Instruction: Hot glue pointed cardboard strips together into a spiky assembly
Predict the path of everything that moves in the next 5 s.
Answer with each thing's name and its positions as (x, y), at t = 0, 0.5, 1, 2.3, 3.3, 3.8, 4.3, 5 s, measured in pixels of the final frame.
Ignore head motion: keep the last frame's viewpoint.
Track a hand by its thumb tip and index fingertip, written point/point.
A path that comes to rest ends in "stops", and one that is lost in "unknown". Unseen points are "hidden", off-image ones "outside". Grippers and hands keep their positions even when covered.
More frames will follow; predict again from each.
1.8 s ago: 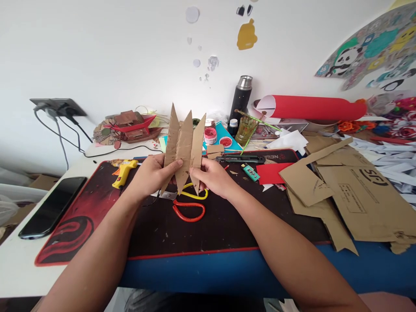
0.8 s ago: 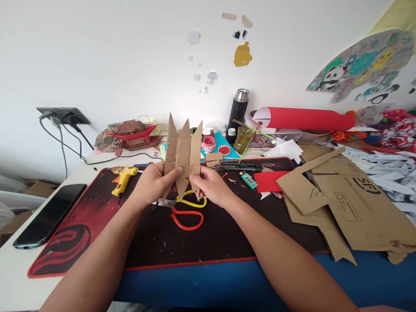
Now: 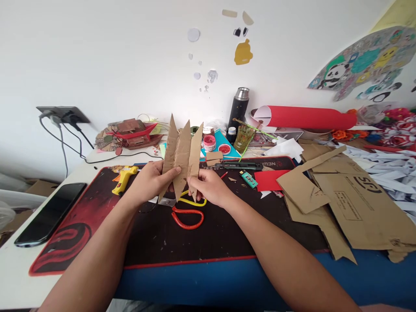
three-pointed cardboard strip assembly: (183, 158) (185, 157) (186, 163) (189, 165) (190, 175) (195, 173) (198, 173) (200, 174)
left hand: (185, 170)/(174, 179) (187, 168)/(178, 179) (190, 174)/(180, 181) (191, 175)/(182, 184) (190, 170)/(190, 168) (198, 168)/(194, 166) (202, 171)/(197, 164) (202, 174)/(198, 164)
right hand: (186, 180)/(189, 186) (188, 178)/(191, 182) (190, 170)/(193, 176) (192, 166)/(197, 173) (193, 161)/(188, 165) (215, 147)/(187, 153) (212, 150)/(191, 151) (211, 152)/(193, 151)

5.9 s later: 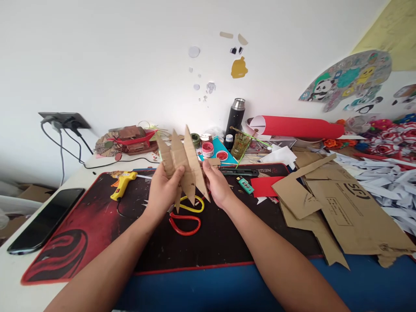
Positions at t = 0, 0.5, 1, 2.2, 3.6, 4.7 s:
left hand: (185, 166)/(181, 160) (184, 166)/(182, 166) (188, 173)/(186, 173) stops
right hand: (203, 159)/(188, 163) (188, 176)/(190, 183) (191, 180)/(190, 181) (193, 179)/(190, 179) stops

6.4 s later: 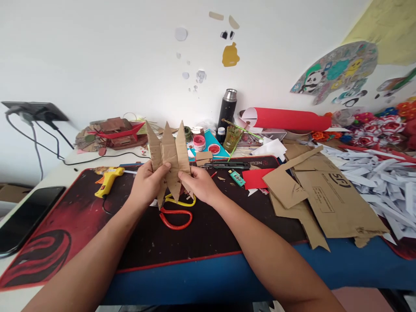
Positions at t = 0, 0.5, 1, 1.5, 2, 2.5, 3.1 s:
three-pointed cardboard strip assembly: (170, 159) (174, 165) (178, 169) (179, 172) (185, 177) (187, 178) (182, 176)
left hand: (173, 163)/(170, 163) (177, 166)/(176, 164) (176, 164)/(177, 159) (175, 168)/(178, 167) (177, 174)/(176, 178) (178, 175)/(179, 177) (182, 171)/(180, 172)
right hand: (178, 173)/(179, 180) (181, 173)/(181, 179) (181, 168)/(182, 174) (182, 165)/(183, 173) (185, 164)/(185, 170) (188, 165)/(185, 170) (187, 159)/(184, 164)

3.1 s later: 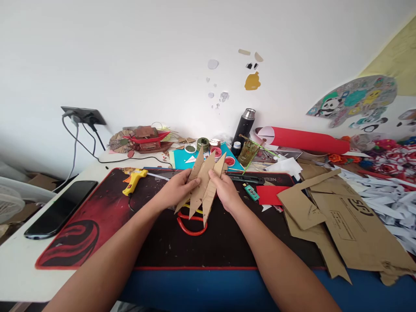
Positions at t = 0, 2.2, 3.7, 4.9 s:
three-pointed cardboard strip assembly: (202, 184) hidden (201, 194) (202, 181)
right hand: (208, 169)/(202, 172) (205, 169)/(199, 173) (208, 176)/(214, 183) (209, 172)/(208, 176)

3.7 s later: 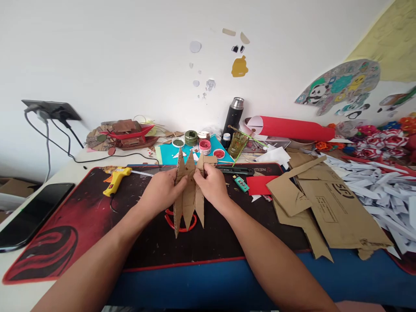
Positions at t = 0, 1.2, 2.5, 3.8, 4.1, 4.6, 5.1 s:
three-pointed cardboard strip assembly: (189, 189) (189, 176) (185, 166) (193, 172) (191, 176) stops
left hand: (188, 175)/(181, 183) (189, 176)/(188, 177) (183, 176)/(182, 170) (189, 178)/(190, 169) (190, 171)/(189, 168) (187, 179)/(186, 173) (189, 181)/(188, 175)
right hand: (196, 170)/(202, 178) (197, 166)/(197, 171) (193, 173)/(195, 177) (196, 165)/(194, 168) (194, 168)/(192, 172) (196, 171)/(196, 177) (197, 173)/(196, 175)

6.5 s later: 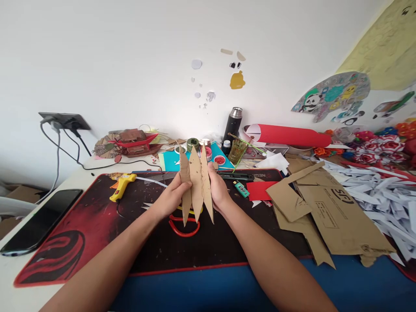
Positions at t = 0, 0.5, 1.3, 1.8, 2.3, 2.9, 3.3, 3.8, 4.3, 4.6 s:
three-pointed cardboard strip assembly: (196, 183) (197, 184) (196, 185) (196, 185) (196, 185) (188, 183) (181, 193) stops
left hand: (191, 180)/(194, 170) (195, 186)/(195, 172) (195, 190)/(194, 174) (194, 190)/(194, 177) (195, 188)/(195, 175) (186, 172)/(186, 165) (178, 168)/(175, 163) (181, 171)/(176, 166) stops
right hand: (210, 160)/(192, 170) (205, 164)/(188, 169) (200, 167)/(187, 171) (200, 167)/(187, 172) (201, 165)/(187, 171) (185, 180)/(184, 179) (178, 190)/(178, 190) stops

